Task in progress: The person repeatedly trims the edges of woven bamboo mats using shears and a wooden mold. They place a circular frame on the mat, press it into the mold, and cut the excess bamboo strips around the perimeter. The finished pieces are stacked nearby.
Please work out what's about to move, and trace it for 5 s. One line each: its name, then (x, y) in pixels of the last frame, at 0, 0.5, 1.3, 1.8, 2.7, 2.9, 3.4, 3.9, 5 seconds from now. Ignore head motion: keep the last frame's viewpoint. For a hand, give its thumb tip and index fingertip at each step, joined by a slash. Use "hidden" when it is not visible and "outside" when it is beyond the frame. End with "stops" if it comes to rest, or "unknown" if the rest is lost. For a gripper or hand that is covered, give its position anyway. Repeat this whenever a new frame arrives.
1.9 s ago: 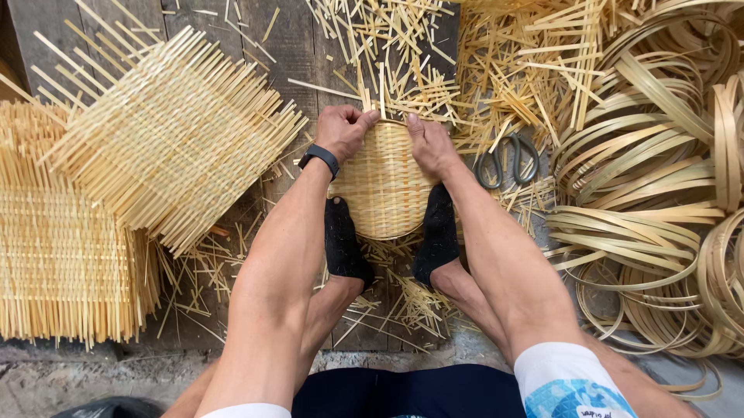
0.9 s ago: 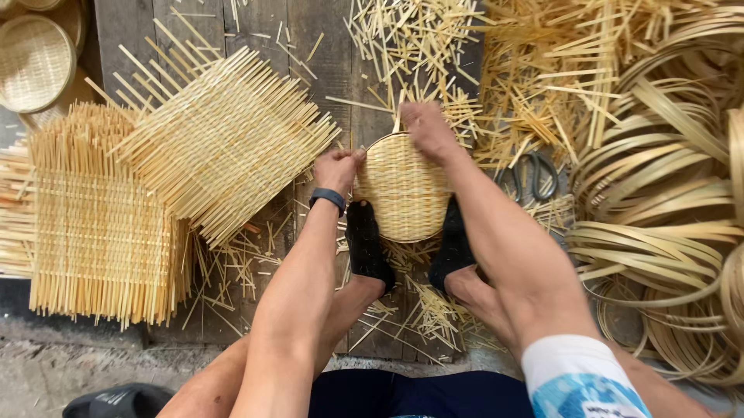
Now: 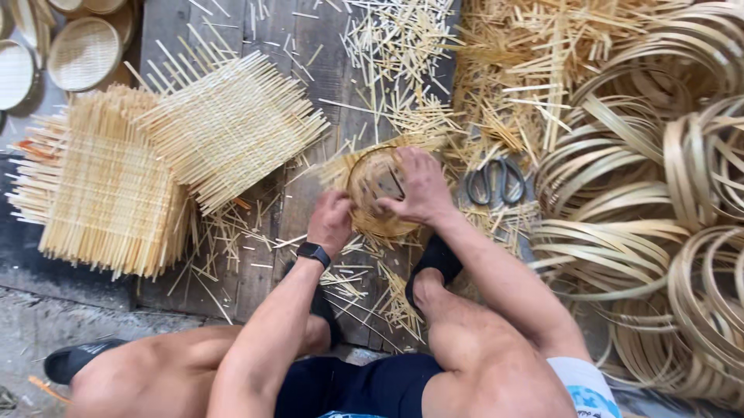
round woven bamboo tray: (388, 192) (396, 157) (392, 170) (389, 170) (392, 173) (394, 172) (401, 181) (389, 181) (387, 172)
round wooden mold: (387, 189) (395, 159) (394, 170) (391, 171) (394, 173) (396, 174) (403, 182) (391, 182) (387, 174)
large metal shears: (495, 176) (495, 176) (487, 183) (509, 176) (460, 180) (467, 171) (452, 176) (445, 168) (454, 166)
left hand: (347, 210)/(354, 206) (298, 150)/(295, 144) (380, 182)/(394, 143) (401, 196)/(377, 139) (396, 201)/(393, 146) (396, 204)/(399, 149) (394, 208)/(412, 160) (386, 214)/(413, 158) (406, 192)/(359, 153)
right hand: (380, 204)/(405, 149) (381, 192)/(400, 126) (483, 206)/(502, 192) (475, 191)/(473, 195) (471, 189)/(486, 194) (465, 187)/(492, 174) (469, 191)/(480, 186) (461, 171)/(472, 169) (473, 174)/(481, 164)

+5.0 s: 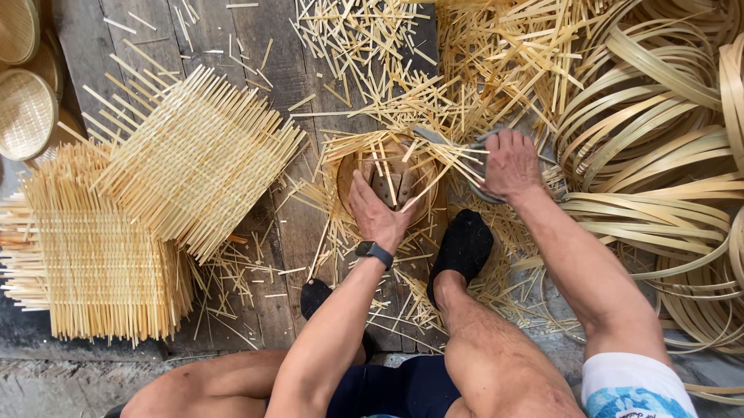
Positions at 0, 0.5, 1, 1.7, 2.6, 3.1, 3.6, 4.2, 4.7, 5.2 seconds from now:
round woven bamboo tray: (387, 183) (399, 185) (395, 189) (387, 186) (391, 191) (393, 191) (393, 194) (403, 203) (406, 207) (405, 209)
round wooden mold: (388, 186) (401, 186) (400, 191) (389, 187) (393, 189) (396, 188) (405, 189) (420, 197) (434, 198) (414, 209)
large metal shears: (465, 154) (464, 147) (454, 157) (475, 166) (475, 170) (464, 157) (532, 57) (497, 136) stops
bunch of woven bamboo offcuts: hidden hidden (443, 132) (445, 129) (483, 141) (497, 136) (536, 78) hidden hidden hidden
left hand: (413, 201)/(353, 169) (405, 218)/(381, 160) (390, 226)/(392, 162) (389, 225)/(387, 160) (411, 217)/(410, 169) (412, 220)/(384, 160) (409, 224)/(391, 161) (401, 161)/(394, 149) (402, 157)/(396, 146) (360, 201)/(355, 199)
right hand: (488, 160)/(496, 148) (486, 146)/(490, 148) (468, 158)/(480, 152) (495, 153)/(499, 155) (475, 176)/(496, 162) (476, 174)/(493, 154) (547, 63)/(546, 75) (460, 186)/(467, 176) (446, 192)/(453, 189) (448, 204)/(452, 200)

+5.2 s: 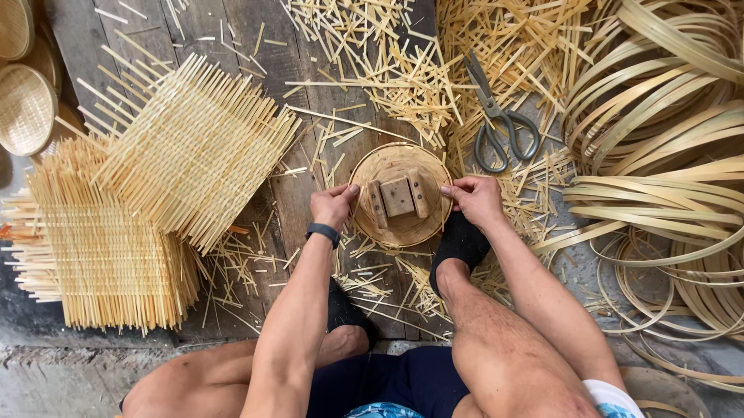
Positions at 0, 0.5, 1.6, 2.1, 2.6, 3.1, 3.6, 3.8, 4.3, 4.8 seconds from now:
round woven bamboo tray: (400, 195) (398, 184) (393, 165) (345, 138) hidden hidden hidden hidden hidden hidden
round wooden mold: (399, 196) (385, 189) (323, 229) (260, 181) (280, 204) (231, 211) (217, 236) (217, 236) hidden hidden
square woven bamboo mat: (198, 150) (198, 150) (198, 150) (198, 150) (198, 150) (198, 150) (151, 105) (333, 115) (376, 166) (375, 157)
left hand: (355, 188)/(349, 186) (375, 217)/(378, 216) (358, 181)/(360, 158) (297, 138)/(302, 141) (388, 154)/(397, 166) (257, 179)/(252, 145) (190, 146)/(183, 130) (321, 200)/(334, 180) (371, 219)/(367, 169) (367, 212)/(389, 171)
right hand: (444, 189)/(449, 185) (436, 195)/(438, 207) (414, 182)/(391, 177) (499, 186)/(469, 166) (453, 182)/(428, 173) (412, 185)/(409, 176) (436, 166)/(431, 160) (467, 146)/(436, 143) (441, 170)/(439, 156) (447, 165)/(448, 149)

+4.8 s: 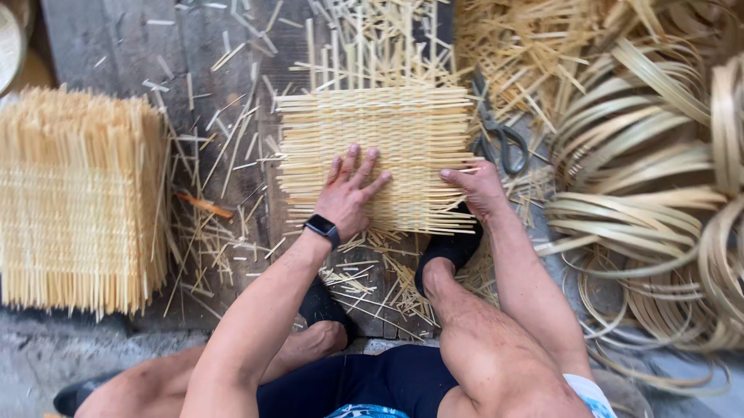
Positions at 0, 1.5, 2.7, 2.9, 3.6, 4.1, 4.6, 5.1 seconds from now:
square woven bamboo mat: (377, 159) (391, 142) stops
thin bamboo hoop: hidden (514, 384) (396, 221) (391, 202) (382, 149) (384, 143) (383, 141) (385, 137)
left hand: (361, 214)/(387, 174) (432, 274)/(467, 259) (279, 156)/(306, 173) (276, 153)/(287, 183) (323, 144)/(318, 136) (330, 147)/(323, 140) stops
right hand: (444, 173)/(444, 158) (479, 349)/(487, 337) (520, 154)/(483, 151) (500, 142)/(477, 170) (439, 143)/(445, 132) (441, 137)/(444, 126) (441, 133)/(443, 122) (442, 130)/(445, 120)

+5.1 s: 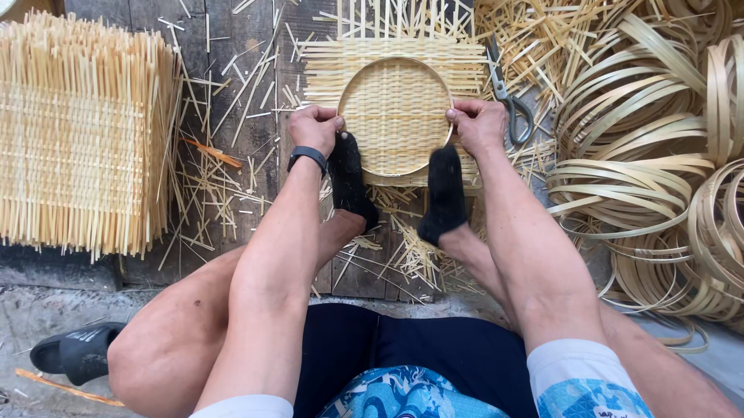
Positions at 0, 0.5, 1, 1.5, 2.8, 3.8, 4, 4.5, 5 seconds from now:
round wooden mold: hidden hidden hidden hidden hidden (422, 106) (392, 139) (375, 132) (383, 132)
large metal shears: (503, 99) (503, 99) (503, 99) (503, 99) (503, 99) (503, 99) (503, 99) (479, 122) (528, 117)
square woven bamboo mat: (395, 110) (392, 103) (398, 105) (395, 102) (391, 121) (425, 92) (394, 139) (376, 131) (385, 132)
thin bamboo hoop: (394, 117) (398, 114) (400, 114) (397, 112) (390, 122) (424, 94) (393, 142) (375, 133) (383, 133)
left hand: (339, 120)/(334, 114) (378, 74)/(372, 54) (388, 62)/(386, 54) (387, 57)/(383, 55) (344, 64)/(334, 63) (402, 109)/(403, 102) (375, 173)/(387, 165) (407, 145)/(346, 116) (399, 165)/(371, 100)
right hand: (449, 114)/(452, 105) (381, 170)/(382, 107) (381, 169)/(367, 122) (382, 138)/(381, 96) (354, 60)/(362, 68) (590, 116)/(595, 114) (503, 155)/(508, 154) (474, 159)/(491, 144) (478, 151)/(485, 148)

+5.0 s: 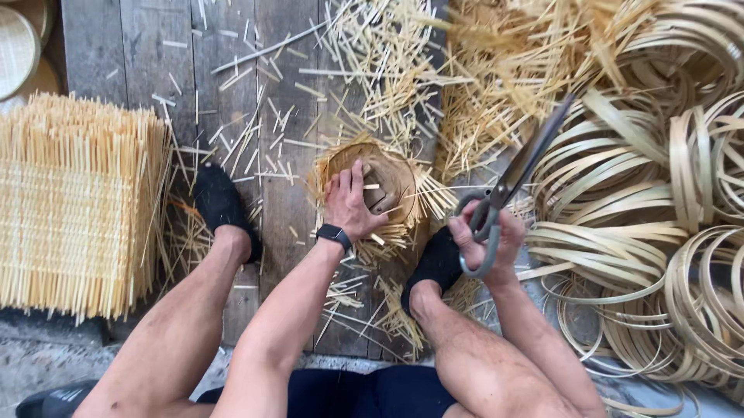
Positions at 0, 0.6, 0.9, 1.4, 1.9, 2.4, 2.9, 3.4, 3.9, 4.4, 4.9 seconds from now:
round wooden mold: (370, 189) (369, 190) (382, 194) (388, 201) (385, 205) (384, 201) (385, 205) (384, 207) (378, 203) (380, 202) (381, 208)
large metal shears: (500, 197) (462, 198) (444, 189) (448, 190) (453, 191) (454, 186) (453, 187) (455, 188) (450, 185) (442, 179) (442, 195)
square woven bamboo mat: (371, 190) (369, 191) (380, 194) (386, 200) (382, 203) (382, 199) (383, 203) (381, 204) (377, 200) (380, 200) (380, 207)
thin bamboo hoop: (370, 190) (369, 191) (382, 194) (387, 201) (383, 205) (383, 200) (384, 205) (383, 205) (377, 201) (380, 201) (380, 208)
left hand: (386, 220)/(358, 161) (394, 220)/(346, 165) (401, 217)/(361, 166) (393, 230)/(383, 166) (389, 234)/(388, 170) (397, 224)/(378, 169) (402, 222)/(372, 178) (392, 235)/(390, 187) (406, 213)/(339, 182) (402, 226)/(350, 171) (389, 245)/(374, 172)
right hand: (455, 222)/(464, 217) (446, 216)/(467, 216) (454, 208)/(474, 196) (461, 204)/(473, 192) (469, 198)/(479, 196) (469, 193)/(480, 189) (466, 191)/(477, 189) (462, 203)/(475, 180) (461, 192)/(470, 182) (453, 195)/(468, 172) (458, 193)/(458, 181)

